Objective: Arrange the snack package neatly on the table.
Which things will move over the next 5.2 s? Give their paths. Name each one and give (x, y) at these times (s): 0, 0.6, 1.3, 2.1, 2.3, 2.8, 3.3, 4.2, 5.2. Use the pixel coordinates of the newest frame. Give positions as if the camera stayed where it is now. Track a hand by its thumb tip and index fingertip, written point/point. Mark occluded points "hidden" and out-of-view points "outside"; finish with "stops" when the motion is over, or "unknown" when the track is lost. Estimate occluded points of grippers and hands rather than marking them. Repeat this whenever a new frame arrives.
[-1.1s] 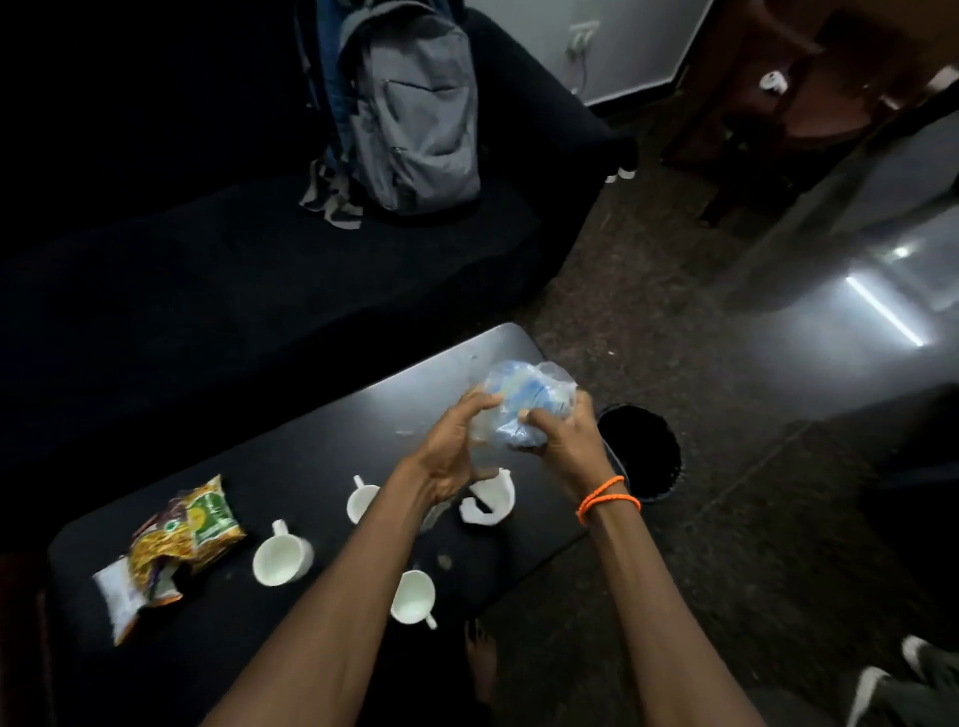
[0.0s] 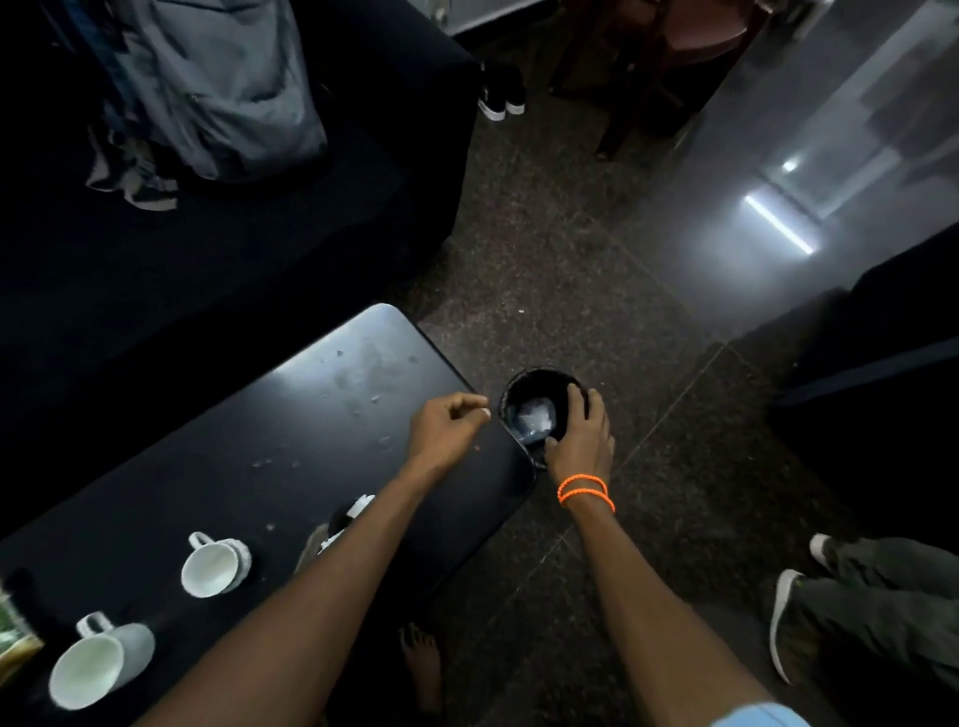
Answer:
maroon Mixture snack packet: outside outside outside (89, 544) (86, 546) (77, 547) stops
green snack packet: (14, 636) (14, 636) (14, 636) (14, 636) (14, 636) (14, 636) outside (211, 465) (208, 470)
left hand: (483, 415)/(490, 408) (21, 549)/(19, 533) outside (95, 566)/(63, 522) (91, 565)/(63, 519) outside outside (202, 482)/(179, 444) outside
right hand: (556, 442)/(575, 388) (71, 529)/(63, 474) outside (117, 546)/(114, 509) (109, 551)/(104, 513) (1, 605)/(23, 584) outside (211, 476)/(227, 435) outside

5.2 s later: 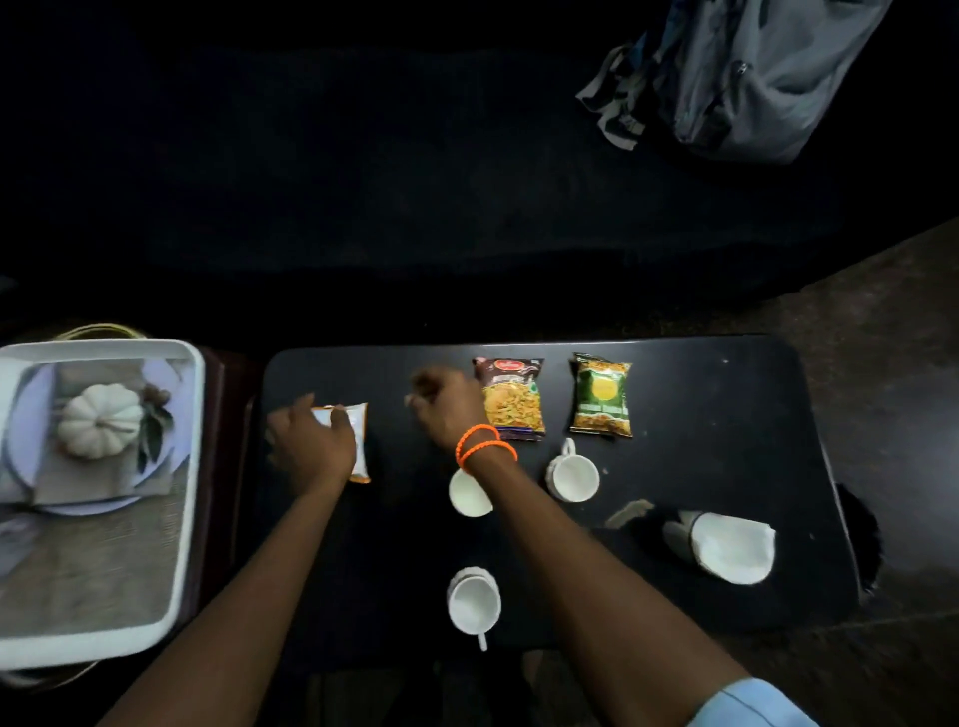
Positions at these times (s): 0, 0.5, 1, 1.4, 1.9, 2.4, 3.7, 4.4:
orange snack packet with white back: (340, 441) (352, 438) (403, 390) (402, 393) (402, 393) (398, 398) (384, 395) (403, 396)
left hand: (339, 413)/(318, 407) (339, 445)/(334, 432) (392, 404)/(382, 385) (390, 411)/(385, 372) (386, 411)/(388, 373) (366, 386)/(381, 368) (363, 362)/(365, 384) (379, 393)/(381, 380)
right hand: (413, 402)/(416, 385) (352, 458)/(372, 440) (404, 409)/(427, 396) (429, 403)/(427, 378) (423, 404)/(429, 377) (418, 388)/(431, 380) (414, 403)/(409, 395) (413, 408)/(404, 384)

